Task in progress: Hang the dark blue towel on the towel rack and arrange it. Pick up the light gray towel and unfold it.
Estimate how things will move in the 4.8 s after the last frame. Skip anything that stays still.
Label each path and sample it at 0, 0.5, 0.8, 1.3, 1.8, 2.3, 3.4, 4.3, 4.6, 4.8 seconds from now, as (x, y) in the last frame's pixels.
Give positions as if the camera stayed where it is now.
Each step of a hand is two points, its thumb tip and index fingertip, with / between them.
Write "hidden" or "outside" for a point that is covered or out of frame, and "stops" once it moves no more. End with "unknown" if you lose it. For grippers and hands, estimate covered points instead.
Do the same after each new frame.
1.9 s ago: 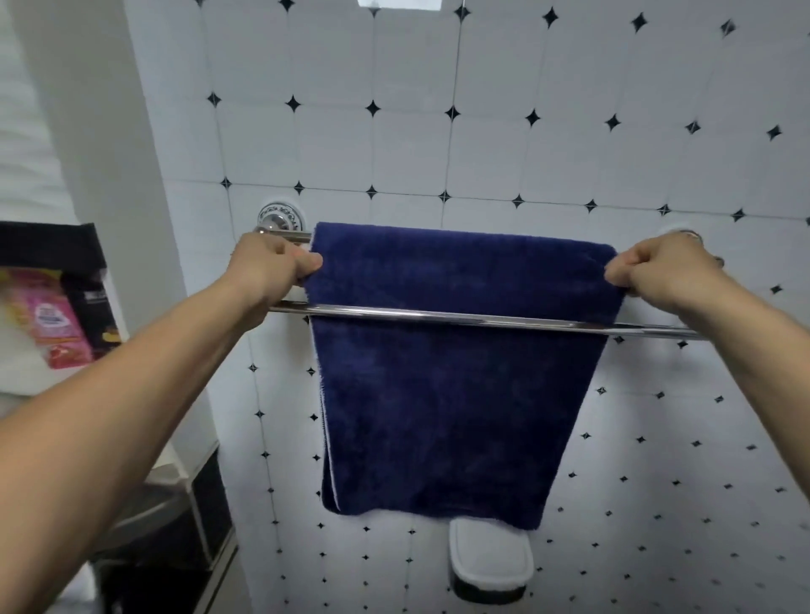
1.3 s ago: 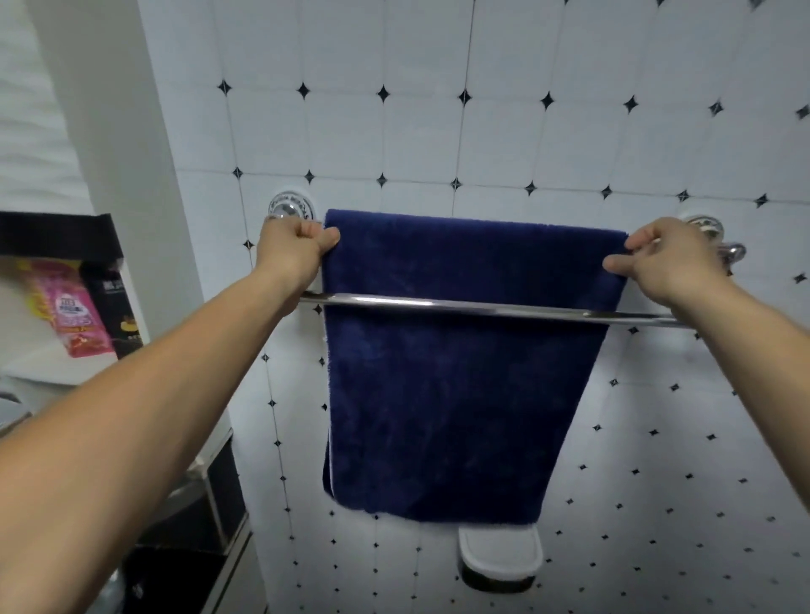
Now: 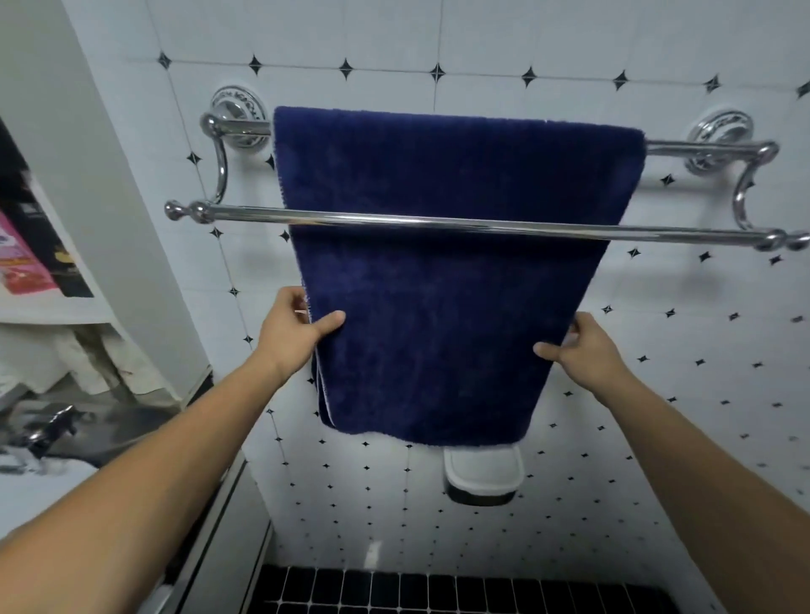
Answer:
dark blue towel: (443, 268) (461, 259) hidden hidden hidden hidden hidden hidden hidden hidden
light gray towel: (31, 570) (31, 570) (31, 570) outside outside outside hidden outside outside hidden
left hand: (341, 314)/(315, 299) (307, 351)/(299, 348) (161, 479)/(158, 470) outside outside/(8, 523) (49, 355)/(85, 365) (303, 148)/(323, 158) (145, 264)/(141, 247) (258, 352)/(306, 343) (309, 464)/(357, 444)
right hand: (534, 344)/(555, 320) (505, 378)/(528, 370) (368, 473)/(383, 487) outside/(118, 592) (14, 578)/outside (107, 505)/(183, 431) (351, 396)/(361, 379) (519, 350)/(495, 307) (417, 278)/(417, 219) (411, 244)/(403, 220)

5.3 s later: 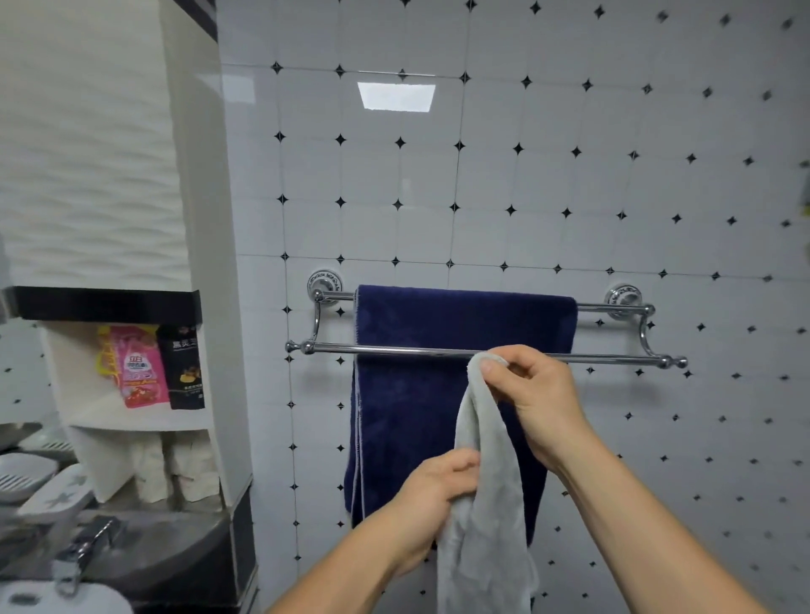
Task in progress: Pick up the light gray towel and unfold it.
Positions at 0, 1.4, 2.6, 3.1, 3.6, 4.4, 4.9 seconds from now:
light gray towel: (487, 513) (383, 561) (411, 564) (369, 573) (380, 576) (400, 558) (400, 582)
left hand: (487, 469)/(501, 466) (385, 453)/(382, 452) (366, 452)/(384, 446) (360, 431)/(362, 419) (312, 432)/(313, 419) (311, 436)/(305, 418) (302, 444)/(298, 428)
right hand: (478, 364)/(477, 361) (422, 432)/(419, 424) (414, 440)/(410, 448) (400, 525)/(399, 484) (508, 528)/(529, 535) (550, 418)/(546, 419) (536, 456)/(559, 449)

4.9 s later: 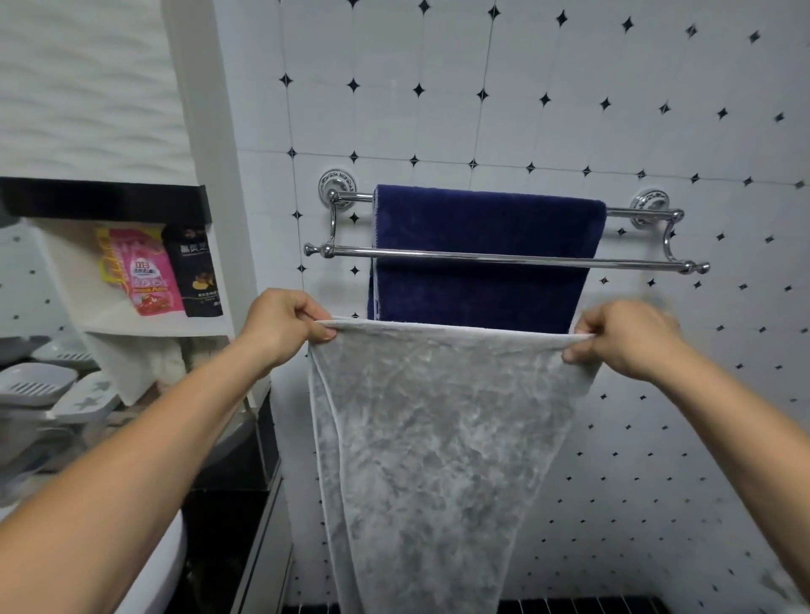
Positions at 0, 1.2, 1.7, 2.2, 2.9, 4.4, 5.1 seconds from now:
light gray towel: (433, 458) (431, 486) (434, 483) (430, 484) (445, 483) (422, 477) (393, 494)
left hand: (331, 343)/(327, 327) (349, 359)/(349, 350) (340, 355)/(338, 344) (338, 344)/(333, 330) (341, 346)/(341, 347) (334, 377)/(339, 373) (304, 376)/(308, 374)
right hand: (560, 352)/(583, 345) (607, 372)/(615, 379) (600, 415)/(614, 439) (575, 393)/(595, 376) (545, 394)/(559, 394) (568, 388)/(576, 390) (539, 387)/(549, 391)

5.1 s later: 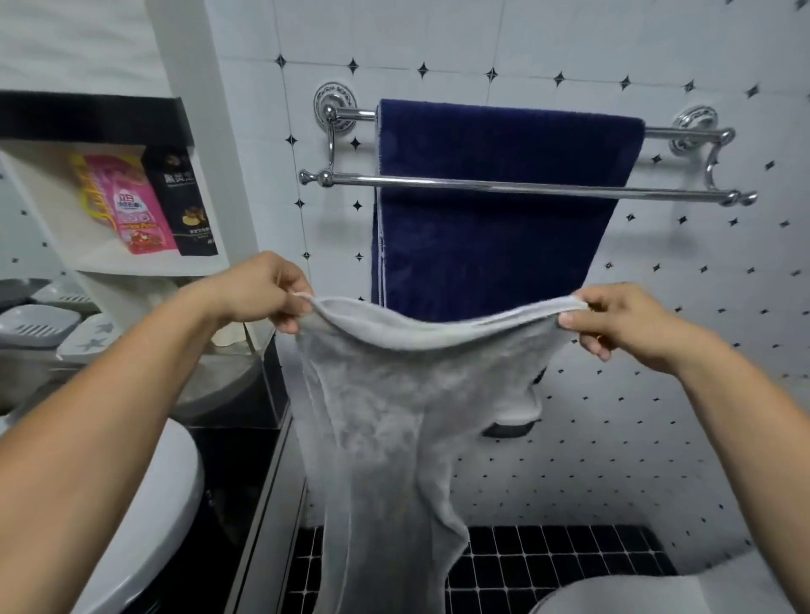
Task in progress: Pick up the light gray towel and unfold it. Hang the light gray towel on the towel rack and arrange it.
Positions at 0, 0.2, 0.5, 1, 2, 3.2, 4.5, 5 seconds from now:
light gray towel: (399, 430) (424, 432) (402, 423) (420, 405) (448, 368) (512, 281) (503, 301) (500, 315)
left hand: (305, 313)/(308, 311) (311, 311)/(311, 306) (309, 308)/(304, 308) (315, 277)/(322, 271) (329, 255)/(321, 237) (409, 130)/(403, 146) (411, 196)/(403, 191) (405, 351)/(409, 348)
right hand: (556, 326)/(566, 330) (560, 322)/(578, 326) (562, 321)/(578, 329) (582, 281)/(576, 292) (618, 250)/(631, 247) (626, 147)/(620, 154) (621, 211)/(619, 234) (598, 350)/(598, 379)

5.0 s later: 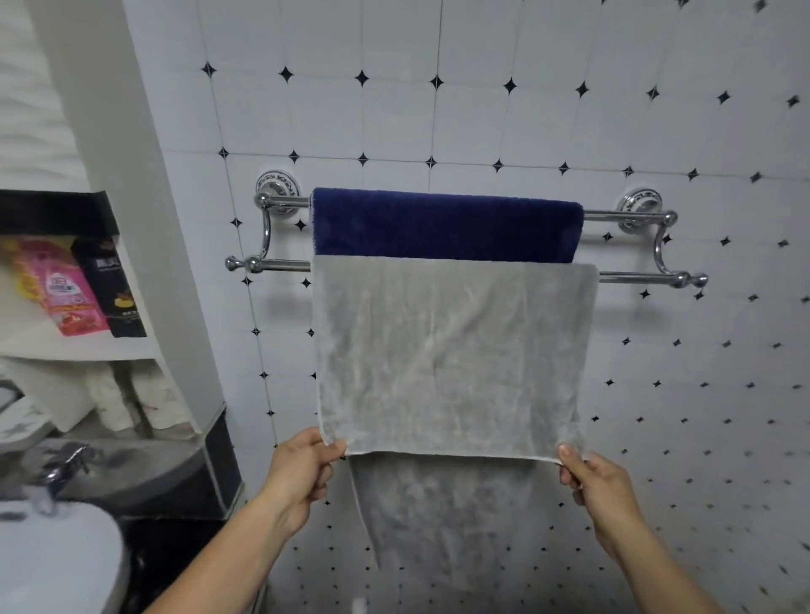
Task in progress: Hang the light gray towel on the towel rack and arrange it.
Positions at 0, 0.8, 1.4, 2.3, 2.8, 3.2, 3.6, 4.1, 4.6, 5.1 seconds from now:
light gray towel: (449, 405) (433, 403) (438, 393) (436, 389) (433, 406) (430, 380) (431, 384) (427, 385) (429, 388) (431, 381)
left hand: (341, 448)/(344, 445) (351, 400)/(350, 384) (324, 344)/(319, 345) (330, 300)/(335, 314) (322, 382)/(323, 393) (316, 268)/(323, 272) (289, 243)/(297, 262) (317, 255)/(331, 262) (321, 271)/(309, 269) (306, 250)/(300, 266)
right hand: (560, 445)/(562, 479) (528, 366)/(542, 350) (545, 419)/(541, 419) (565, 333)/(555, 332) (553, 403)/(548, 408) (556, 307)/(551, 314) (566, 307)/(568, 307) (563, 261)/(563, 274) (599, 265)/(588, 280) (584, 304)/(577, 311)

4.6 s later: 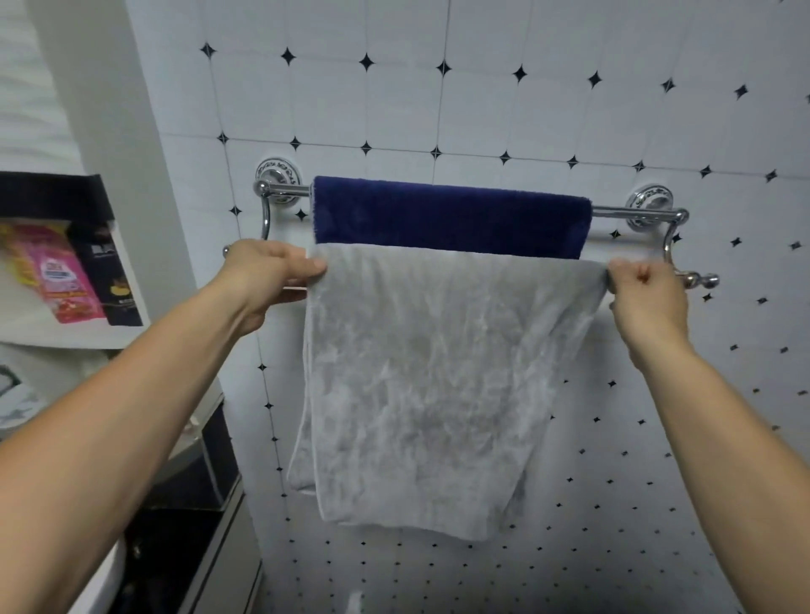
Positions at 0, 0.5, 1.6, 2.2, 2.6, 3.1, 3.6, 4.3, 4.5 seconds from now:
light gray towel: (433, 386) (436, 378) (433, 386) (440, 382) (434, 378) (430, 379) (480, 386) (468, 393) (465, 389)
left hand: (327, 264)/(314, 261) (311, 242)/(306, 258) (310, 253)/(300, 276) (309, 272)/(288, 256) (288, 281)/(281, 284) (298, 245)/(293, 247) (355, 289)/(348, 284) (352, 262)/(371, 264) (344, 275)/(370, 265)
right hand: (613, 265)/(601, 280) (596, 304)/(587, 312) (581, 295)/(565, 294) (587, 330)/(575, 313) (577, 341)/(569, 328) (576, 295)/(570, 305) (616, 271)/(616, 261) (565, 270)/(564, 255) (444, 253)/(432, 236)

